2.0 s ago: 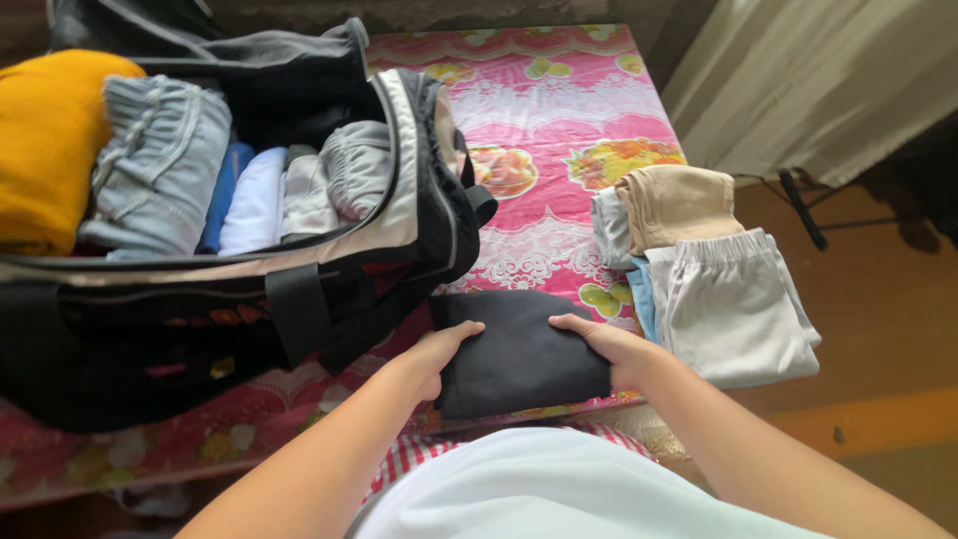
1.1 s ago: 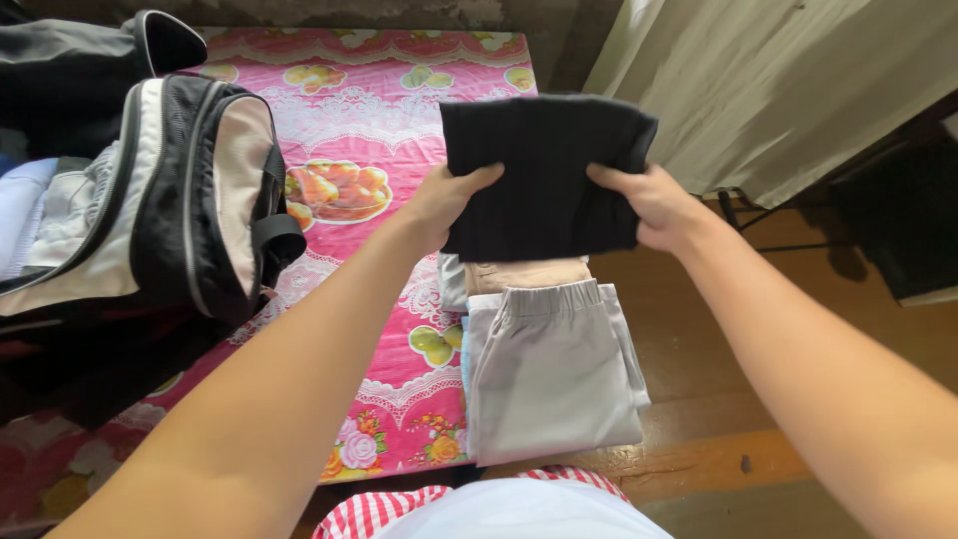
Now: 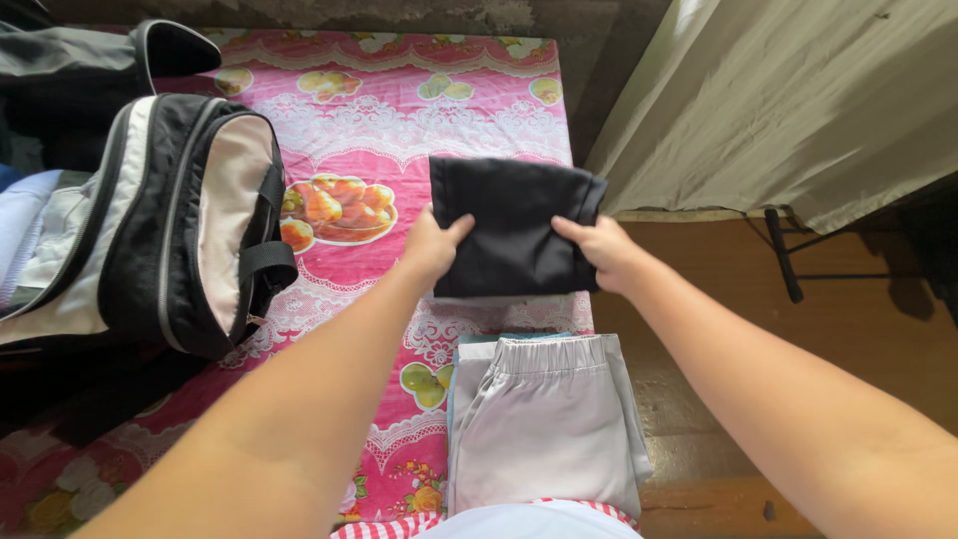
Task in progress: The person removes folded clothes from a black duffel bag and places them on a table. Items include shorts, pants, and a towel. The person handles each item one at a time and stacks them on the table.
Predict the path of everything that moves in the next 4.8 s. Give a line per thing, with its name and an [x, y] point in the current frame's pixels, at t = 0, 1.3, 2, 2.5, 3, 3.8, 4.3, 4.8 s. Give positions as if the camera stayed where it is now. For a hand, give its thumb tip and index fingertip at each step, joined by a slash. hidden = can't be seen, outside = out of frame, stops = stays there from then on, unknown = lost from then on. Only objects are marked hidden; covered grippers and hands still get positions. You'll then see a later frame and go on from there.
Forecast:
folded black pants: [513, 226] [548, 270] [536, 280] stops
light grey shorts: [85, 210] [85, 210] [85, 210] [85, 210] [131, 226] [70, 228] outside [217, 416]
left hand: [474, 218]/[448, 206] [500, 266]/[435, 265] [332, 282]/[362, 274] outside [118, 254]/[119, 238] [49, 234]/[90, 246] outside [160, 409]/[213, 369]
right hand: [555, 218]/[553, 220] [605, 255]/[619, 250] [466, 279]/[456, 266] [83, 277]/[88, 263] [69, 262]/[78, 241] [85, 263]/[107, 241] outside [252, 437]/[267, 415]

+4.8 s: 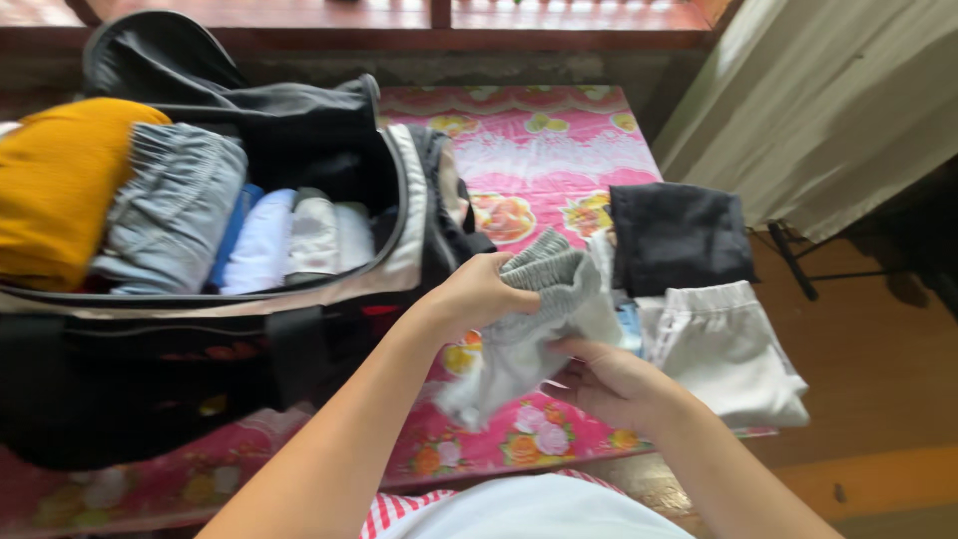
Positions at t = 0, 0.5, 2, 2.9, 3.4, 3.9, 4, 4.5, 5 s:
light grey shorts: [531, 325] [559, 344] [540, 367] [520, 399] [646, 360] [754, 369] [751, 370] [756, 354] [756, 354]
left hand: [539, 301]/[540, 284] [564, 333]/[573, 310] [495, 387]/[484, 374] [489, 376]/[505, 384] [604, 370]/[608, 360] [696, 366]/[674, 345] [689, 365]/[675, 341] [653, 314]/[637, 304] [512, 259]/[527, 250]
right hand: [556, 339]/[544, 333] [624, 376]/[594, 306] [584, 355]/[582, 329] [547, 367]/[544, 383] [685, 342]/[668, 326] [802, 345]/[785, 328] [797, 344]/[780, 333] [795, 289]/[786, 255] [592, 245]/[571, 242]

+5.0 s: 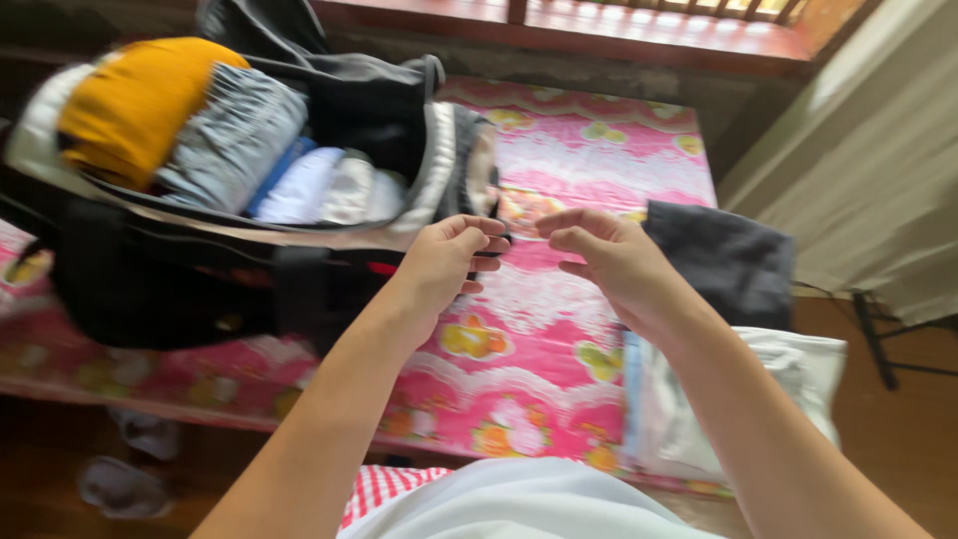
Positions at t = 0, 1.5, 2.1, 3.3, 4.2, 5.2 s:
small black shorts: hidden [401, 191] [399, 158] [422, 202] [499, 267] [482, 295]
left hand: [479, 236]/[499, 232] [446, 195]/[442, 231] [415, 185]/[411, 208] [339, 186]/[338, 194] [487, 227]/[494, 284] [465, 213]/[461, 197]
right hand: [555, 235]/[540, 230] [426, 213]/[429, 168] [423, 210]/[422, 167] [444, 195]/[439, 203] [538, 223]/[505, 244] [577, 319]/[584, 306]

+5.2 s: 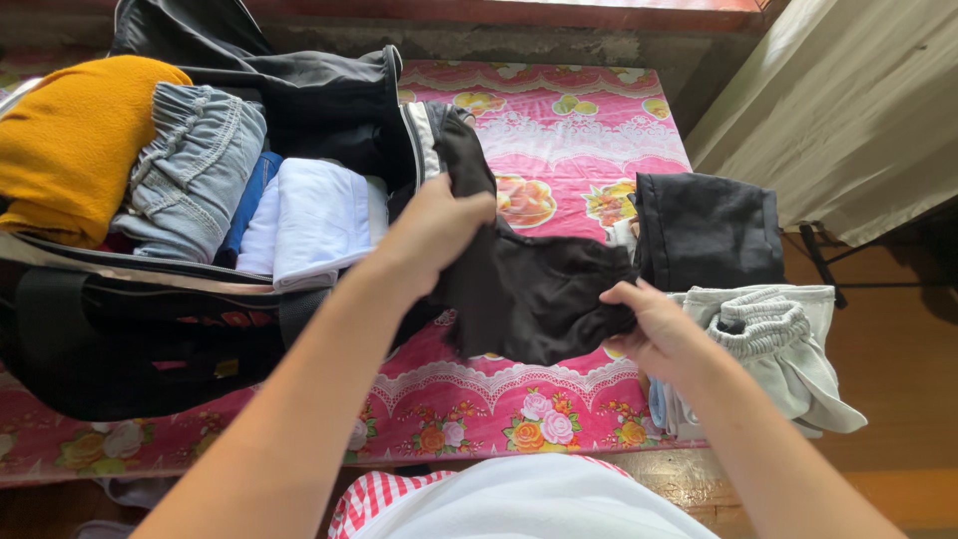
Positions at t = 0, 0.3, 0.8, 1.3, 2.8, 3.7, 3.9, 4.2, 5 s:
small black shorts: [524, 284] [545, 276] [582, 317] [556, 363] [483, 366] stops
bluish white shorts: [323, 220] [323, 220] [323, 220] [323, 220] [323, 220] [377, 153] [392, 181] [404, 213] [409, 236]
left hand: [498, 204]/[485, 188] [555, 232]/[568, 246] [540, 320]/[547, 293] [504, 369]/[497, 362] [374, 290]/[372, 265] [344, 214]/[347, 158] [392, 222]/[369, 187] [398, 249]/[384, 219] [448, 282]/[439, 257]
right hand: [605, 293]/[607, 280] [571, 238]/[554, 248] [607, 299]/[579, 272] [583, 329]/[567, 309] [385, 273]/[364, 225] [390, 154]/[373, 163] [412, 184]/[398, 190] [426, 201]/[404, 214] [492, 202]/[457, 215]

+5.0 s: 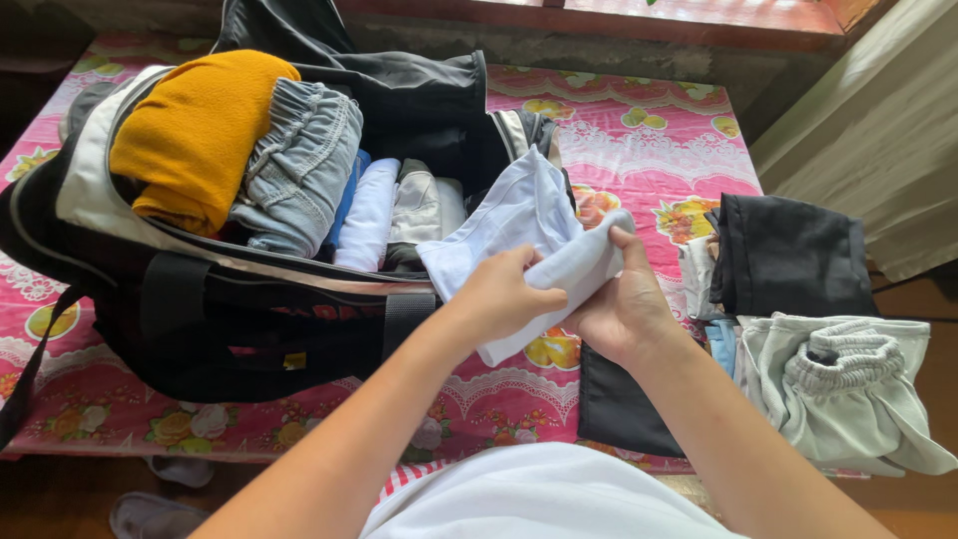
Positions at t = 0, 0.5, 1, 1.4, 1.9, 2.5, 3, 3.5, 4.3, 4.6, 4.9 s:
bluish white shorts: [524, 255] [545, 269] [530, 263] [531, 279] [577, 238] [644, 321] [734, 355] [701, 273] [656, 373] [647, 377] [640, 379]
left hand: [561, 302]/[545, 275] [595, 261]/[560, 248] [571, 318]/[575, 296] [517, 244]/[532, 263] [521, 217]/[545, 216] [576, 211]/[595, 220] [673, 269]/[621, 256] [617, 299]/[611, 275] [592, 402]/[587, 405] [610, 413]/[633, 387] [610, 455]/[632, 424]
right hand: [616, 226]/[563, 234] [660, 233]/[596, 231] [641, 236]/[612, 214] [610, 251]/[596, 271] [675, 201]/[647, 191] [774, 264]/[726, 260] [863, 304]/[841, 284] [813, 318]/[796, 291] [744, 436]/[740, 422] [708, 424]/[699, 377] [684, 431]/[674, 368]

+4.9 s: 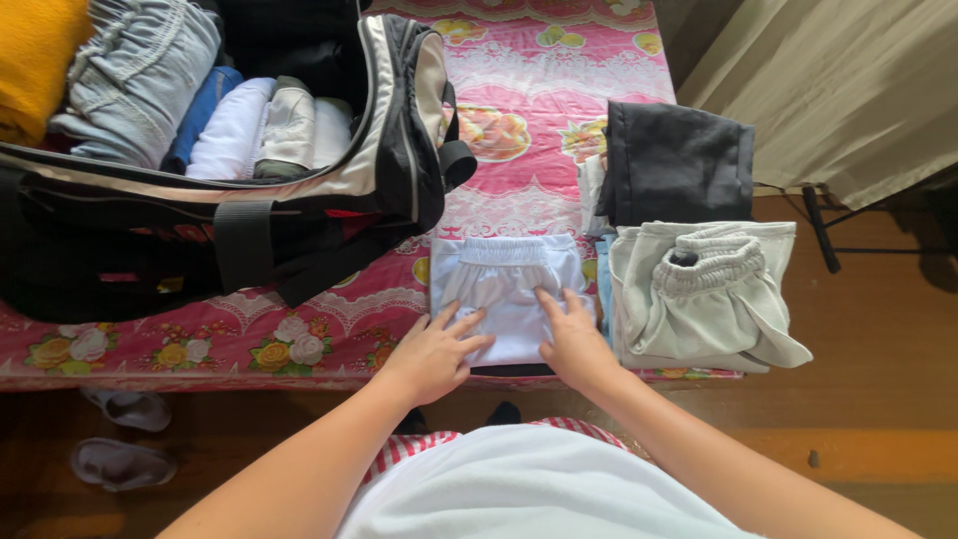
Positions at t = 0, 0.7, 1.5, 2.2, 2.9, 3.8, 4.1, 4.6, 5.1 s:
black duffel bag: [213, 162] [213, 162] [223, 158] [186, 124] [108, 103] stops
olive green and cream shorts: [286, 127] [286, 127] [286, 127] [286, 127] [273, 92] [273, 77] [221, 12] [212, 164] [249, 237]
left hand: [465, 368]/[491, 340] [444, 319]/[445, 306] [96, 116]/[14, 113] [116, 94]/[29, 78] [161, 133]/[143, 107] [226, 98]/[251, 117] [198, 56]/[256, 85] [200, 104]/[230, 118] [179, 175]/[220, 202]
right hand: [546, 348]/[540, 287] [519, 348]/[517, 289] [243, 232]/[222, 143] [258, 201]/[231, 135] [267, 106]/[296, 83] [270, 73]/[274, 85] [251, 19]/[246, 23] [162, 104]/[195, 106] [244, 189]/[247, 205]

